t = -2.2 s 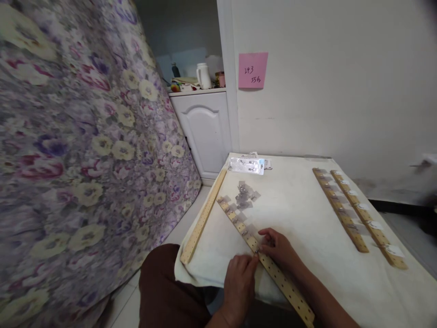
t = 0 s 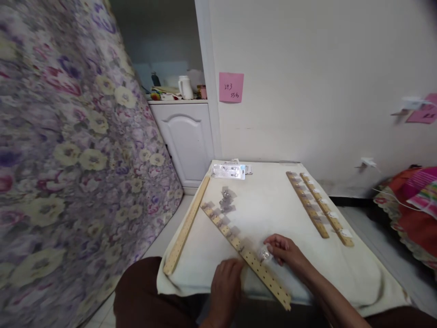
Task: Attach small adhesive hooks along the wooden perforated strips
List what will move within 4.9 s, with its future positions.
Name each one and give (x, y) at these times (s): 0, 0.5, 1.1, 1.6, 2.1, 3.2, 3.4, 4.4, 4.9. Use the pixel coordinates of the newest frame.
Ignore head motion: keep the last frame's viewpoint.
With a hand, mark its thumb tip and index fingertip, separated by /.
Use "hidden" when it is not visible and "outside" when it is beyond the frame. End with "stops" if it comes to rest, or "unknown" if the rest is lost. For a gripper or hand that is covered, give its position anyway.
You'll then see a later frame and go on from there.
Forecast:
clear adhesive hook: (265, 252) (260, 259) stops
clear adhesive hook: hidden hidden hidden hidden hidden hidden hidden (228, 208) (245, 211)
left hand: (236, 276)/(245, 267) (250, 279)/(253, 276) (245, 283)/(255, 268) (246, 283)/(256, 266) (247, 282)/(256, 269) (244, 284)/(254, 270) (240, 278)/(249, 267) unknown
right hand: (266, 246)/(265, 245) (263, 257)/(261, 255) (263, 258)/(260, 256) (263, 258)/(260, 256) (262, 257)/(260, 257) (264, 255)/(262, 250) (264, 250)/(264, 248) (232, 212)/(231, 207) (250, 210)/(253, 212)

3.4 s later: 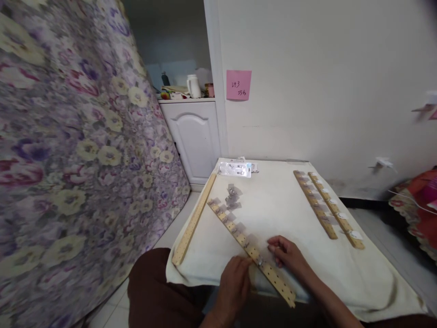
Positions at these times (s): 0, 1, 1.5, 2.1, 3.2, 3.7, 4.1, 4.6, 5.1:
clear adhesive hook: hidden (234, 204) (250, 207) (282, 264) (280, 275) stops
right hand: (269, 246)/(269, 244) (238, 208)/(237, 203) (256, 206)/(258, 209) (282, 261)/(284, 262) (284, 269)/(282, 269) stops

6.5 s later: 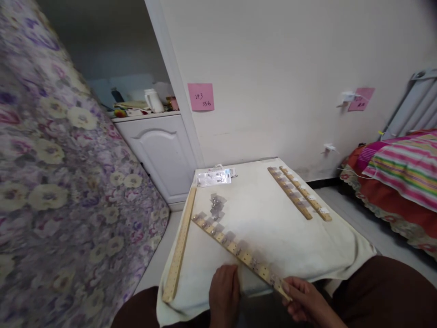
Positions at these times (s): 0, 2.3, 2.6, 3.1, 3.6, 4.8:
perforated wooden strip: (234, 251) (274, 190) (275, 192) (276, 196) stops
perforated wooden strip: (181, 240) (181, 240) (181, 240) (181, 240) (181, 240) (256, 244)
right hand: (281, 282)/(282, 292) (284, 212)/(287, 216) (289, 219)/(294, 217) (295, 225)/(297, 221) (293, 235)/(293, 233) (309, 233)/(305, 230)

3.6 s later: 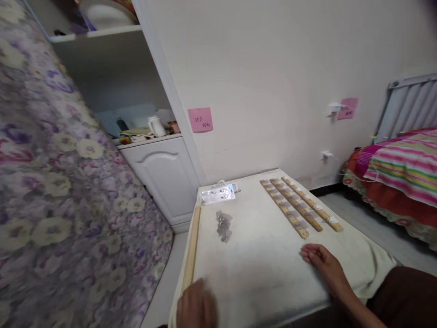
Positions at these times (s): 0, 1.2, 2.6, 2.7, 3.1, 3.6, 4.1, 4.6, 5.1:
perforated wooden strip: (191, 255) (270, 266) (254, 267) stops
clear adhesive hook: hidden hidden hidden hidden hidden (227, 238) (226, 240) (217, 250) (203, 272)
right hand: (306, 251)/(307, 248) (323, 248)/(318, 244) (313, 255)/(316, 250) (314, 256)/(316, 250) (276, 246)/(277, 244) (230, 240)/(231, 235) (231, 238)/(230, 236) (217, 245)/(220, 248) (203, 265)/(204, 269)

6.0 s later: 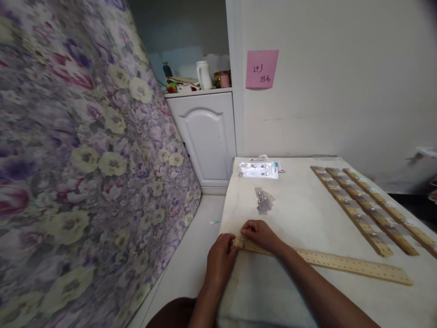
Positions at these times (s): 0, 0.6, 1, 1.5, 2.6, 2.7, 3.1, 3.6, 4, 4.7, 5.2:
perforated wooden strip: (314, 258) (314, 258) (317, 260) (315, 260) (292, 256) (288, 255) stops
clear adhesive hook: (243, 239) (242, 240) (243, 239) (242, 216) stops
clear adhesive hook: hidden hidden hidden hidden hidden hidden (263, 200) (274, 205) (261, 222) (256, 232) (255, 234)
left hand: (236, 247)/(237, 241) (236, 247)/(237, 242) (235, 248)/(237, 242) (233, 249)/(236, 240) (230, 224)/(233, 217) (230, 225)/(232, 217) (228, 227)/(230, 218) (233, 227)/(235, 221) (249, 233)/(249, 226) (249, 231)/(253, 230) (248, 232)/(252, 236)
right hand: (244, 233)/(243, 235) (242, 240)/(243, 235) (241, 237)/(241, 231) (294, 262)/(290, 248) (293, 255)/(294, 252) (289, 240)/(288, 240) (268, 201)/(265, 200) (277, 205)/(278, 208) (267, 220)/(268, 222) (262, 231)/(264, 232) (261, 232)/(259, 232)

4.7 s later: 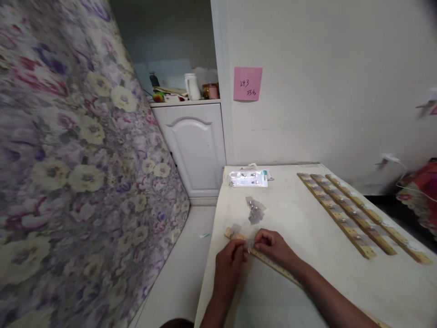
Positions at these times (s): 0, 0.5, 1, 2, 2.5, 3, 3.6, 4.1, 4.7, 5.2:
clear adhesive hook: (249, 246) (249, 249) (252, 251) (248, 238) stops
left hand: (243, 247)/(247, 245) (241, 247)/(246, 252) (248, 250)/(252, 256) (240, 254)/(242, 254) (241, 250)/(243, 252) (237, 250)/(241, 252) (237, 265)/(243, 245) stops
right hand: (255, 245)/(258, 246) (255, 246)/(253, 246) (252, 251)/(254, 250) (250, 235)/(255, 236) (251, 236)/(255, 237) (251, 236)/(255, 237) (251, 236)/(255, 238) (251, 236)/(254, 237) (252, 237)/(251, 231) (252, 238)/(252, 232)

